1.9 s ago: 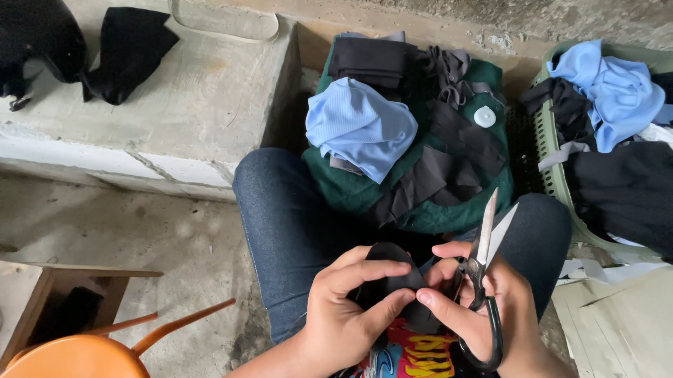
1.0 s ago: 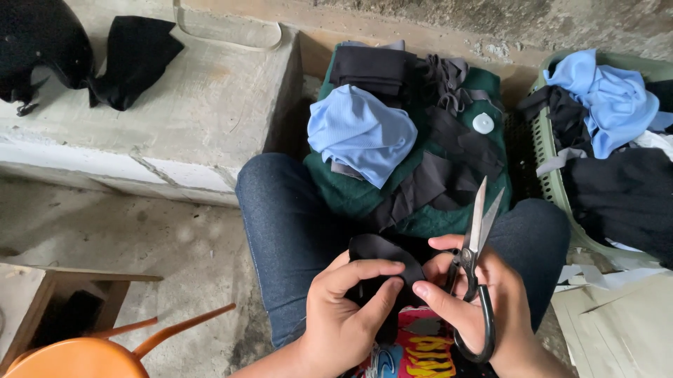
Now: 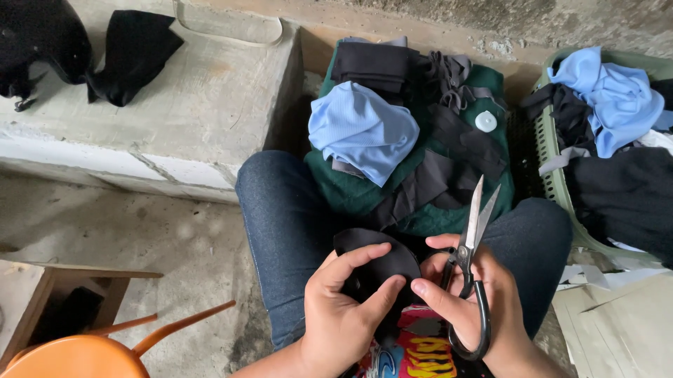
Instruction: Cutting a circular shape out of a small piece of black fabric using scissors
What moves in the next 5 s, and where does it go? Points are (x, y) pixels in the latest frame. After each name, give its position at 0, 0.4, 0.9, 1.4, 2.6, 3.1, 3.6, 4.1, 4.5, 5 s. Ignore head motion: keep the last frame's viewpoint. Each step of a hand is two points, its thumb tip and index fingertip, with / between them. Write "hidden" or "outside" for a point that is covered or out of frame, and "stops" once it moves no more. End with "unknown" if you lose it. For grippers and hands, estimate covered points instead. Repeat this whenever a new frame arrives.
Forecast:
black-handled scissors: (465, 260) (422, 288) (416, 287) (415, 287) (418, 285) (419, 285) (422, 285) stops
small rounded black fabric piece: (380, 267) (362, 255) (359, 256) (359, 256) (357, 254) (354, 253) (352, 253) stops
left hand: (400, 278)/(388, 250) (381, 261)/(362, 233) (379, 263)/(361, 235) (379, 262)/(361, 235) (378, 260)/(360, 234) (374, 258)/(358, 232) (373, 258)/(355, 230) (371, 257)/(354, 229) stops
right hand: (419, 281)/(430, 245) (425, 325)/(388, 283) (433, 330)/(403, 305) (424, 327)/(407, 308) (416, 316)/(401, 300) (407, 315)/(395, 292) (401, 311)/(398, 290) (407, 313)/(401, 290) (418, 313)/(405, 291) (407, 316)/(406, 294)

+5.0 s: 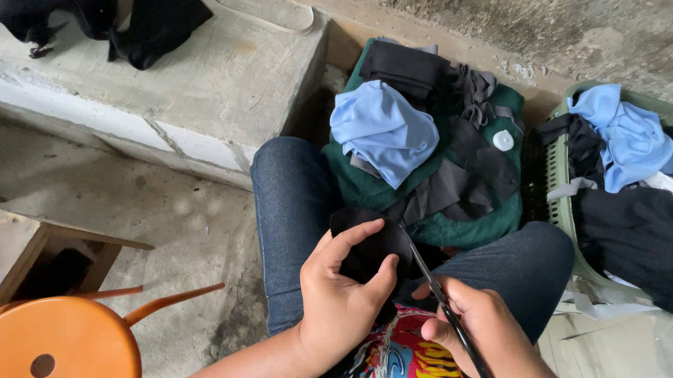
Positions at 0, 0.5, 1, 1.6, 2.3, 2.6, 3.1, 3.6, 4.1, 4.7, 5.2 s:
black-handled scissors: (440, 293) (445, 290) (453, 290) (479, 259) (485, 262) (467, 279) (439, 297) (440, 296) stops
small rounded black fabric piece: (374, 248) (375, 248) (389, 260) (396, 268) (390, 265) (389, 261) (387, 257) (384, 256) (385, 254) stops
left hand: (392, 256)/(381, 225) (393, 260)/(383, 228) (406, 270)/(400, 240) (420, 278)/(416, 252) (414, 270)/(404, 247) (408, 266)/(396, 241) (405, 263)/(393, 237) (402, 261)/(390, 236) (402, 259)/(390, 233) stops
right hand: (420, 319)/(416, 298) (432, 317)/(417, 294) (445, 324)/(423, 286) (429, 275)/(438, 243) (432, 276)/(448, 239) (467, 318)/(431, 260) (431, 316)/(431, 328) (434, 310)/(421, 321) (444, 316)/(435, 333) (443, 321)/(414, 313) (429, 311)/(414, 309)

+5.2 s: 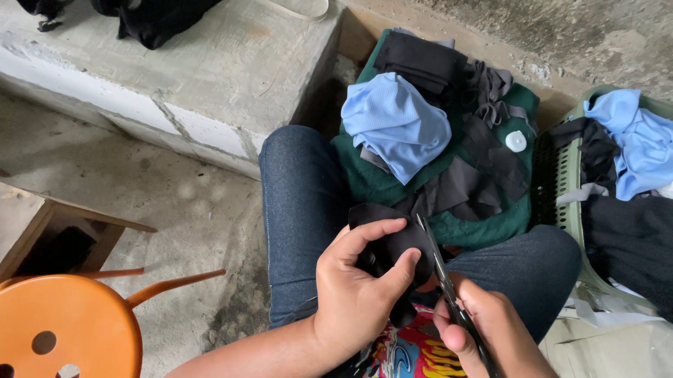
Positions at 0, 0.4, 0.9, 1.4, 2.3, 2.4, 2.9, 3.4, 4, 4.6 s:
right hand: (440, 310)/(422, 307) (442, 305)/(426, 311) (435, 315)/(417, 296) (443, 324)/(420, 299) (427, 323)/(425, 300) (430, 326)/(426, 300) (428, 325)/(429, 303) (451, 329)/(427, 301) (442, 322)/(423, 303) (445, 328)/(428, 305)

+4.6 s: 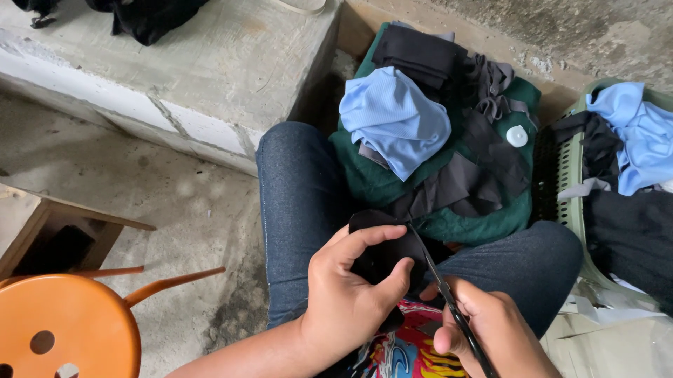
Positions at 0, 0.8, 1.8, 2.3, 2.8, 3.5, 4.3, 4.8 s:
black-handled scissors: (446, 293) (455, 291) (496, 263) (491, 265) (484, 268) (492, 260) (491, 261) (506, 274)
small rounded black fabric piece: (388, 254) (393, 257) (412, 259) (422, 280) (437, 290) (426, 278) (437, 294) (434, 292)
left hand: (407, 259)/(402, 232) (410, 264)/(405, 236) (422, 266)/(409, 218) (425, 282)/(428, 249) (436, 270)/(438, 279) (419, 259)/(422, 230) (448, 300)/(448, 278) (440, 293)/(447, 262)
right hand: (444, 327)/(427, 303) (442, 311)/(426, 293) (444, 274)/(457, 242) (450, 292)/(454, 251) (443, 315)/(448, 254) (446, 281)/(455, 243) (444, 286)/(453, 245) (455, 291)/(465, 251)

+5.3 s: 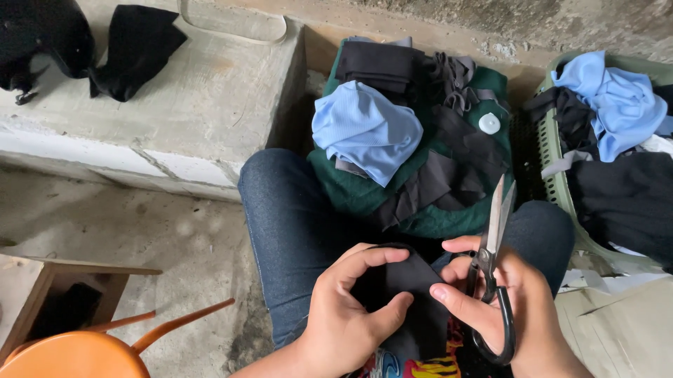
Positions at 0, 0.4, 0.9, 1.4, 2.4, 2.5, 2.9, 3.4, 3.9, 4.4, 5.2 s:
black-handled scissors: (487, 265) (477, 262) (472, 258) (466, 257) (457, 286) (453, 295) (446, 305) (449, 300) (449, 241) (453, 231) (453, 232)
small rounded black fabric piece: (407, 289) (403, 284) (398, 284) (389, 282) (381, 276) (379, 275) (378, 273) (378, 273) (396, 293) (410, 287) (396, 271)
left hand: (410, 292)/(406, 256) (414, 286)/(408, 259) (410, 282)/(407, 266) (404, 277)/(396, 261) (401, 274)/(385, 252) (400, 274)/(385, 250) (397, 272)/(384, 248) (400, 273)/(389, 247) (421, 301)/(415, 282) (371, 287)/(404, 280) (380, 267)/(380, 244)
right hand: (438, 288)/(446, 249) (431, 285)/(436, 246) (428, 284)/(433, 247) (425, 282)/(430, 244) (455, 326)/(423, 265) (456, 329)/(418, 274) (452, 352)/(411, 303) (445, 331)/(419, 297) (415, 267)/(416, 231) (416, 258)/(414, 224) (417, 264)/(412, 230)

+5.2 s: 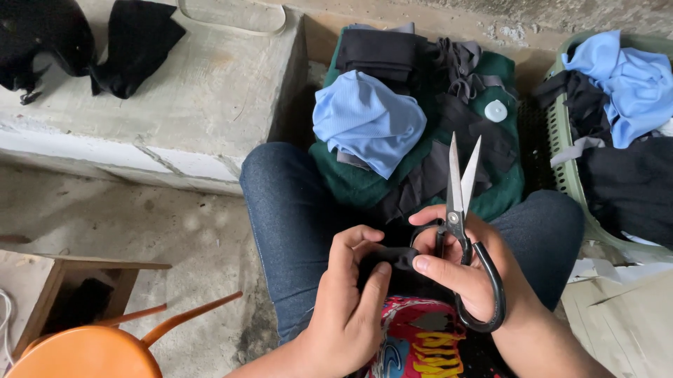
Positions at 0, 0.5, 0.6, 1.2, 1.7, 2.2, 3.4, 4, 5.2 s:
black-handled scissors: (456, 226) (468, 224) (467, 221) (463, 225) (462, 224) (465, 223) (460, 256) stops
small rounded black fabric piece: (397, 267) (407, 267) (407, 266) (401, 266) (403, 284) (395, 277) (377, 264) stops
left hand: (381, 263)/(380, 239) (402, 279)/(405, 268) (397, 272)/(403, 276) (397, 275)/(417, 280) (418, 292)/(421, 270) (419, 287)/(410, 260) (402, 270)/(386, 243) (399, 271)/(383, 244) (398, 270)/(390, 252)
right hand: (419, 259)/(414, 224) (425, 257)/(422, 221) (425, 252)/(423, 219) (420, 252)/(420, 216) (421, 251)/(420, 216) (424, 249)/(423, 211) (417, 284)/(419, 242) (419, 282)/(422, 243) (417, 280)/(423, 238)

